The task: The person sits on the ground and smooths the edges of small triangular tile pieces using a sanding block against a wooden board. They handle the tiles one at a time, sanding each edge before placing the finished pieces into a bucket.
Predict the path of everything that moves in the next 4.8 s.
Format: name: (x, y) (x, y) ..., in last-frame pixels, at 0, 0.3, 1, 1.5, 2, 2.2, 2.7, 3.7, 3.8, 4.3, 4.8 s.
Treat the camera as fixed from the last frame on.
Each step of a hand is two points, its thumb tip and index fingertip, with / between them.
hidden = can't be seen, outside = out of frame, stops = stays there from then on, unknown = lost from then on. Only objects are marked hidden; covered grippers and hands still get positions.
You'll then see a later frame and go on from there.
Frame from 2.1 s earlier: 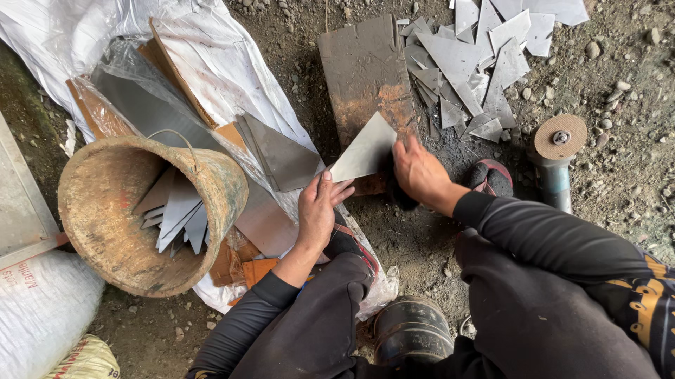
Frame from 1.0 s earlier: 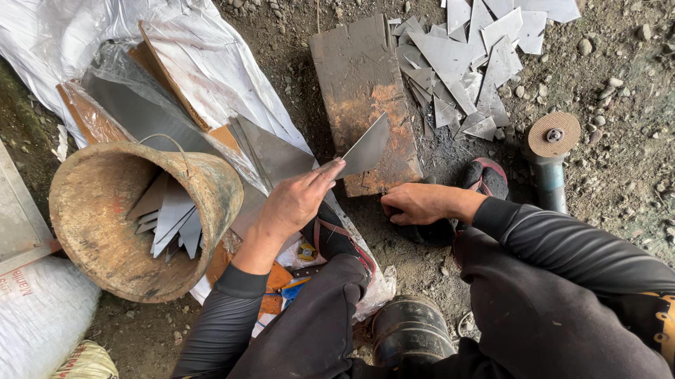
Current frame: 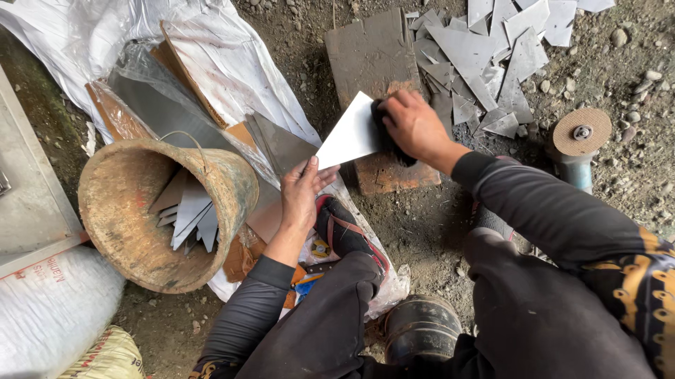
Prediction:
kite-shaped metal piece: (352, 135) (354, 130) (363, 142) (372, 142) (371, 148) (359, 144) (365, 159) (370, 165) (370, 167) (379, 159) (373, 106)
black cloth pad: (388, 133) (398, 142) (422, 162) (408, 168) (415, 162) (418, 131) (437, 127) (387, 134) (392, 146) (428, 186) (394, 175)
left hand: (314, 159)/(325, 159) (321, 175)/(331, 170) (334, 183)/(346, 182) (351, 194)/(361, 192) (344, 191)/(354, 187) (336, 182)/(348, 181) (341, 189)/(348, 192) (343, 191)/(352, 190) (344, 189)/(354, 189) (340, 186)/(353, 183) (362, 184)/(367, 176)
right hand: (387, 116)/(388, 104) (356, 170)/(349, 159) (418, 131)/(420, 119) (368, 197)/(366, 188) (410, 130)/(415, 127) (389, 163)/(384, 152) (397, 163)/(393, 155) (381, 128)/(382, 121) (388, 132)/(390, 123) (425, 161)/(429, 149) (393, 136)/(388, 138)

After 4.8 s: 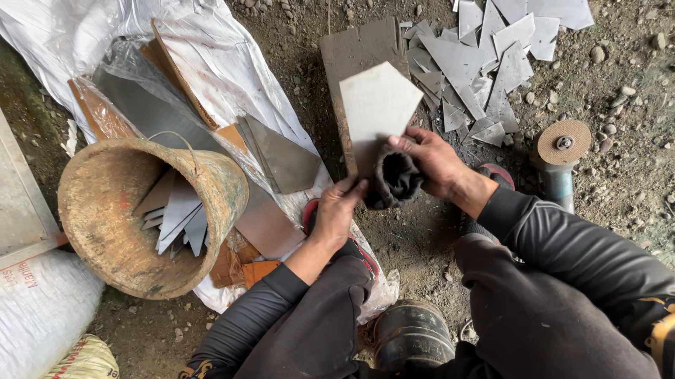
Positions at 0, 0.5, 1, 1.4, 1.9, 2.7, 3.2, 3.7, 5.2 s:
kite-shaped metal piece: (376, 107) (353, 164) (344, 159) (363, 166) (208, 163) (152, 212) (208, 183) hidden hidden
black cloth pad: (395, 176) (409, 197) (386, 152) (407, 150) (426, 154) (409, 166) (412, 166) (416, 164) (400, 182)
left hand: (362, 185)/(367, 177) (325, 166)/(333, 166) (338, 176)/(341, 181) (349, 183)/(355, 177) (173, 201)/(174, 207) (105, 195)/(103, 190) (188, 175)/(163, 171) (208, 174)/(171, 170) (297, 138)/(255, 143)
right hand: (395, 137)/(389, 139) (381, 182)/(380, 167) (382, 131)/(385, 118) (405, 144)/(406, 136) (417, 143)/(426, 138) (406, 156)/(416, 147) (408, 156)/(416, 146) (411, 152)/(420, 141) (388, 156)/(397, 148)

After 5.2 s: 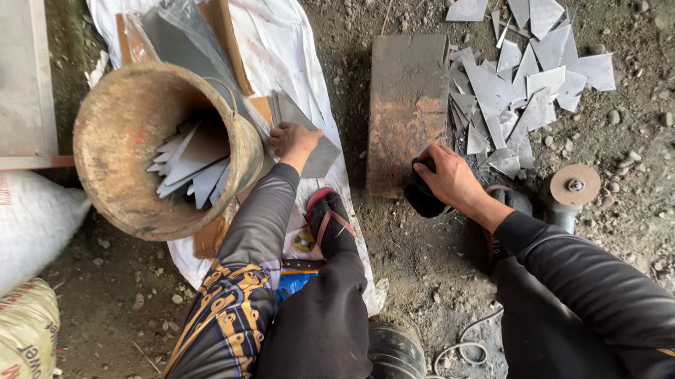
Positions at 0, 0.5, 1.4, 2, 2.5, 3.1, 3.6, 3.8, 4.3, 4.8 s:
kite-shaped metal piece: (315, 148) (309, 144) (373, 139) (402, 139) (383, 149) (397, 139) (397, 136) (390, 142) (388, 147) (377, 157)
black cloth pad: (423, 193) (430, 194) (435, 147) (367, 166) (407, 149) (357, 181) (372, 173) (412, 162) (413, 161) (387, 141)
left hand: (322, 131)/(277, 125) (316, 129)/(271, 119) (328, 140)/(338, 138) (345, 155)/(361, 156) (330, 150)/(367, 152) (324, 144)/(359, 135) (325, 145)/(359, 135) (362, 164)/(370, 148) (352, 170)/(364, 165) (358, 177)/(364, 159)
right hand: (417, 165)/(426, 160) (425, 172)/(433, 167) (434, 141)/(445, 126) (375, 169)/(379, 148) (407, 143)/(416, 133) (368, 186)/(372, 170) (377, 175)/(383, 161) (412, 159)/(419, 149) (416, 163)/(420, 149) (394, 145)/(397, 128)

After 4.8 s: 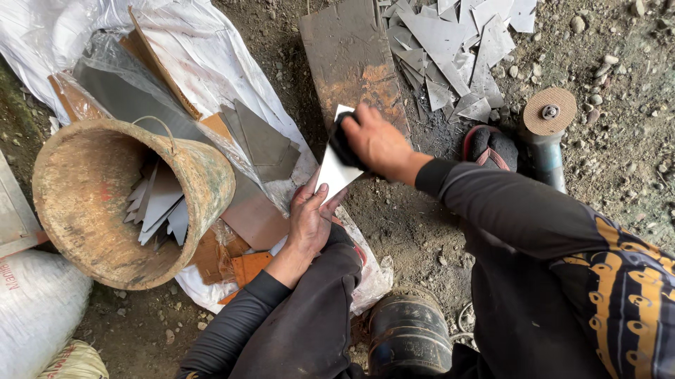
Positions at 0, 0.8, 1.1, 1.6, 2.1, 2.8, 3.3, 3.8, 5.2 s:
kite-shaped metal piece: (339, 160) (345, 156) (346, 143) (347, 151) (352, 142) (345, 142) (347, 146) (355, 150) (355, 143)
black cloth pad: (345, 140) (364, 129) (356, 164) (379, 155) (389, 174) (413, 123) (358, 153) (387, 131) (375, 195)
left hand: (325, 185)/(327, 165) (323, 181)/(329, 163) (322, 182)/(328, 163) (330, 187)/(330, 157) (346, 190)/(343, 155) (303, 146)/(312, 140) (319, 169)/(331, 160) (318, 169)/(330, 164) (311, 172)/(324, 164)
right hand: (353, 142)/(351, 125) (372, 121)/(375, 110) (363, 165)/(368, 148) (378, 132)/(383, 124) (388, 144)/(397, 135) (424, 94)/(434, 86) (358, 143)/(363, 128) (388, 116)/(394, 108) (375, 175)/(380, 165)

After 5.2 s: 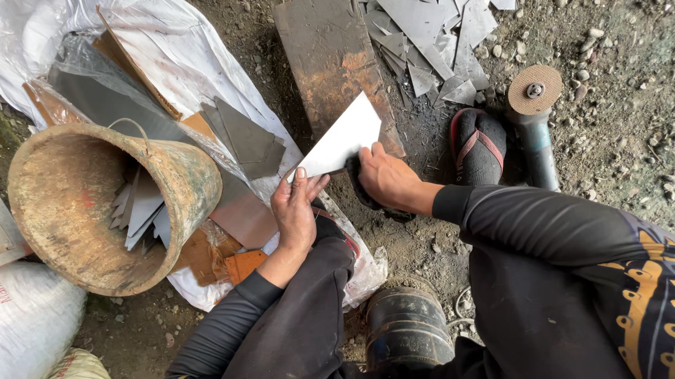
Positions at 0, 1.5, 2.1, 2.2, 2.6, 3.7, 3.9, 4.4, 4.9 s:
kite-shaped metal piece: (344, 138) (345, 127) (340, 147) (341, 143) (327, 149) (155, 209) stops
small kite-shaped metal piece: (245, 137) (245, 137) (245, 137) (245, 137) (245, 137) (245, 137) (245, 137) (254, 149) (249, 147)
black cloth pad: (366, 189) (325, 166) (374, 137) (377, 153) (407, 224) (410, 217) (410, 218) (412, 212) (407, 209)
left hand: (298, 171)/(311, 162) (285, 162)/(300, 183) (290, 169)/(312, 162) (288, 169)/(310, 164) (256, 172)/(275, 190) (262, 161)/(246, 149) (262, 134)/(229, 139) (257, 133)/(219, 143) (241, 127)/(235, 133)
right hand: (365, 169)/(369, 159) (326, 159)/(327, 145) (382, 133)/(380, 118) (383, 149)/(380, 134) (393, 216)/(387, 205) (397, 207)/(395, 196) (396, 206)/(395, 194) (399, 202)/(397, 192) (396, 201)/(393, 188)

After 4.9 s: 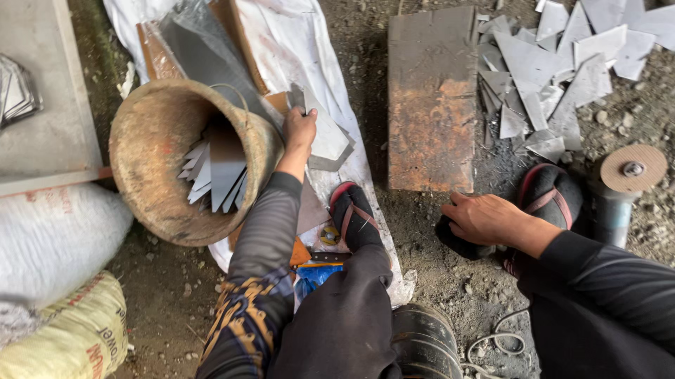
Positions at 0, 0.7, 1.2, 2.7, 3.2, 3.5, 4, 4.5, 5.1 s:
small kite-shaped metal piece: (326, 133) (422, 151) (428, 159) (425, 157) (413, 170) (423, 166) (420, 169) (439, 155) (443, 168)
black cloth pad: (461, 238) (456, 164) (441, 153) (429, 168) (413, 161) (432, 159) (422, 152) (401, 199) (433, 162)
left hand: (316, 110)/(308, 113) (393, 170)/(393, 158) (377, 161)/(404, 160) (384, 172)/(396, 168) (395, 178)/(401, 164) (393, 175)/(401, 164) (393, 175)/(401, 161) (385, 163)/(403, 158) (384, 161)/(414, 149)
right hand: (451, 226)/(452, 213) (465, 156)/(472, 137) (445, 148)/(447, 128) (434, 168)/(439, 154) (419, 156)/(425, 144) (446, 146)/(448, 136) (432, 146)/(436, 136) (409, 193)/(414, 180) (438, 150)/(446, 138)

